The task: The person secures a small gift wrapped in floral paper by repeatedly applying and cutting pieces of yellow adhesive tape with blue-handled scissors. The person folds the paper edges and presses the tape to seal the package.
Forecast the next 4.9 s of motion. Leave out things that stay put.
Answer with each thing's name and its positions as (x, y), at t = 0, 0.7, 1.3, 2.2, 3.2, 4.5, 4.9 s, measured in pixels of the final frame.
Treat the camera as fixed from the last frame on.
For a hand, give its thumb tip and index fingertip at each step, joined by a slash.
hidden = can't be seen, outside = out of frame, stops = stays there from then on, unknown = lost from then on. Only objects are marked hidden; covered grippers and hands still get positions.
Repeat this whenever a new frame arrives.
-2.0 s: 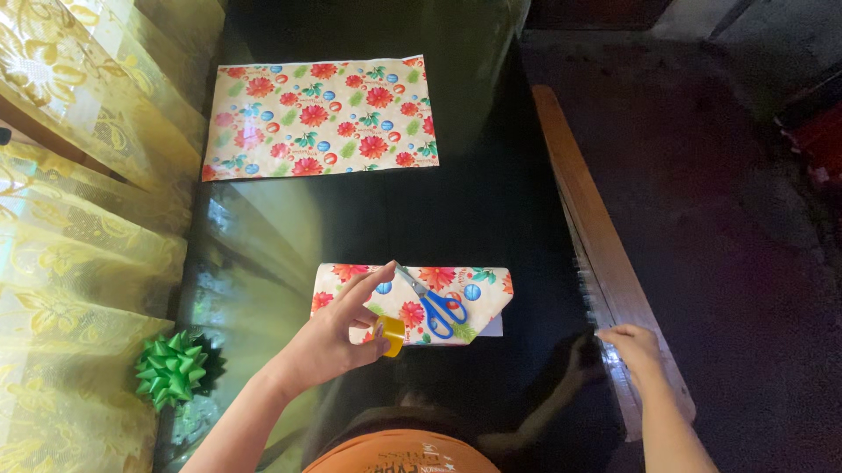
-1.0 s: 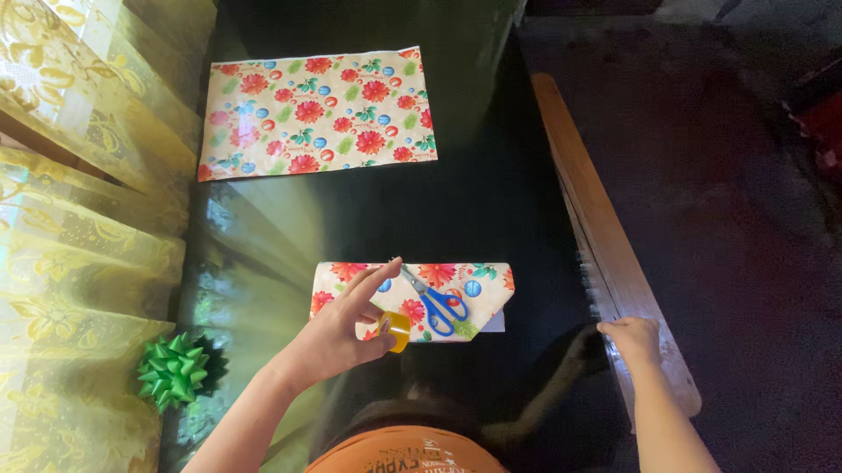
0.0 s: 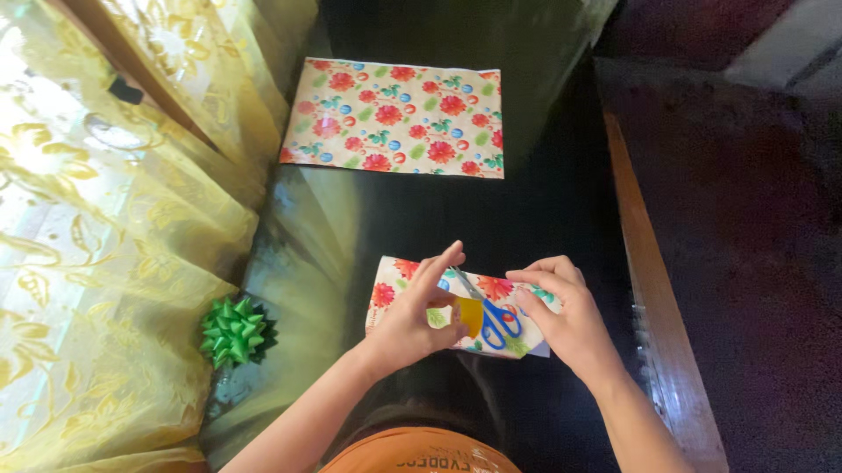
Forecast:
yellow tape roll: (467, 317) (472, 329) (493, 319) (486, 323) (467, 341) (459, 324) (447, 317)
left hand: (463, 336)/(459, 242) (466, 351)/(474, 257) (479, 347)/(464, 250) (485, 342)/(488, 272) (476, 331)/(472, 309) (458, 334)/(470, 286) (448, 326)/(456, 276)
right hand: (517, 298)/(510, 279) (486, 313)/(489, 310) (506, 287)/(500, 292) (500, 299)/(501, 305) (500, 299)/(503, 306) (488, 326)/(499, 309) (507, 320)/(504, 305)

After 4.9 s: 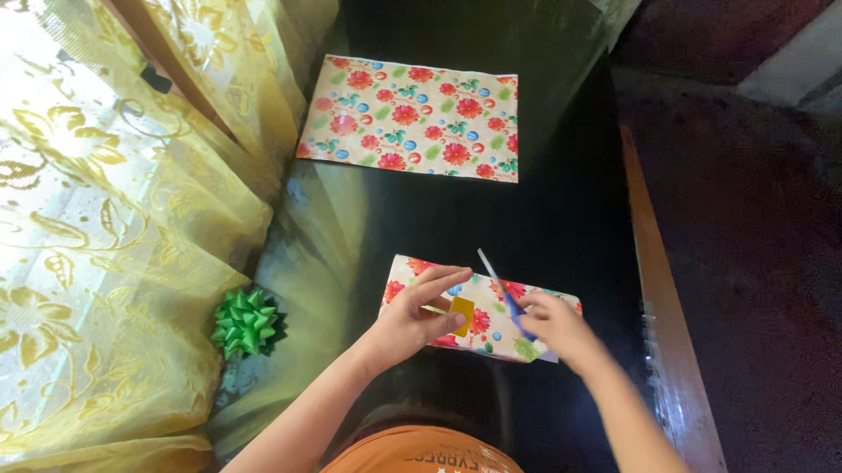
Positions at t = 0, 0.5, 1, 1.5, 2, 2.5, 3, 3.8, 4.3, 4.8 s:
yellow tape roll: (460, 315) (453, 309) (462, 316) (467, 322) (465, 323) (450, 315) (463, 316) (504, 359) (479, 329) (483, 330)
blue-handled scissors: (509, 301) (551, 311) (539, 314) (537, 315) (538, 316) (551, 313) (506, 308) stops
left hand: (462, 324)/(470, 275) (455, 316)/(464, 266) (464, 324)/(476, 276) (466, 327)/(480, 280) (467, 329)/(481, 280) (453, 323)/(461, 265) (467, 328)/(473, 262) (504, 381)/(529, 297) (479, 343)/(476, 254) (482, 343)/(480, 256)
right hand: (517, 321)/(513, 306) (584, 324)/(556, 310) (570, 328)/(547, 314) (565, 333)/(543, 314) (564, 330)/(545, 315) (568, 332)/(558, 315) (502, 315)/(501, 297) (545, 312)/(543, 312) (649, 331)/(642, 332) (640, 381)/(635, 382)

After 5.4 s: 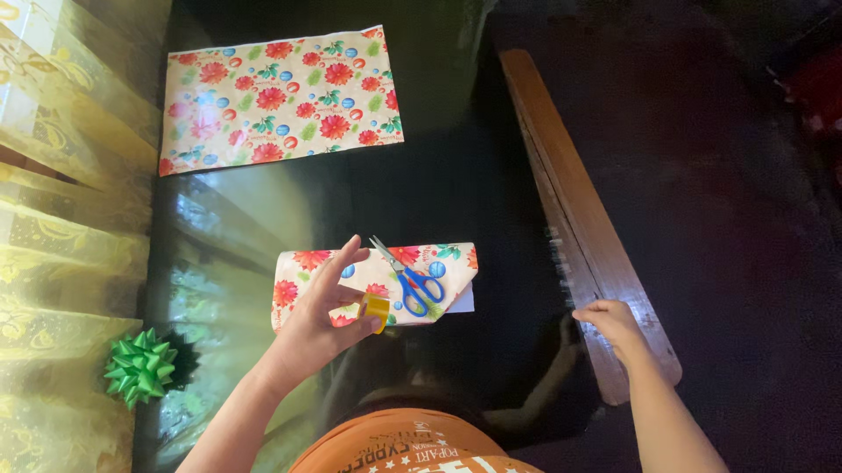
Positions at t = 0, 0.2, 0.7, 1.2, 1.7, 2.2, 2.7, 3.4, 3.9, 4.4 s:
yellow tape roll: (375, 313) (373, 313) (372, 313) (374, 325) (375, 328) (385, 328) (379, 335) (370, 327) (357, 315) (345, 305)
blue-handled scissors: (409, 277) (409, 277) (409, 277) (409, 277) (409, 277) (409, 277) (409, 277) (409, 277) (433, 278) (465, 261)
left hand: (377, 326)/(355, 239) (375, 326)/(353, 239) (373, 327)/(352, 240) (382, 341)/(357, 242) (377, 354)/(346, 249) (382, 345)/(379, 271) (375, 336)/(378, 294) (371, 326)/(380, 286) (356, 314)/(361, 272) (341, 305)/(348, 263)
right hand: (573, 315)/(576, 316) (573, 315)/(577, 315) (584, 304)/(612, 296) (451, 283)/(444, 263) (391, 307)/(395, 303) (398, 306)/(407, 301) (396, 294)/(405, 292) (401, 270)/(405, 268) (440, 302)/(450, 284) (473, 287)/(460, 269)

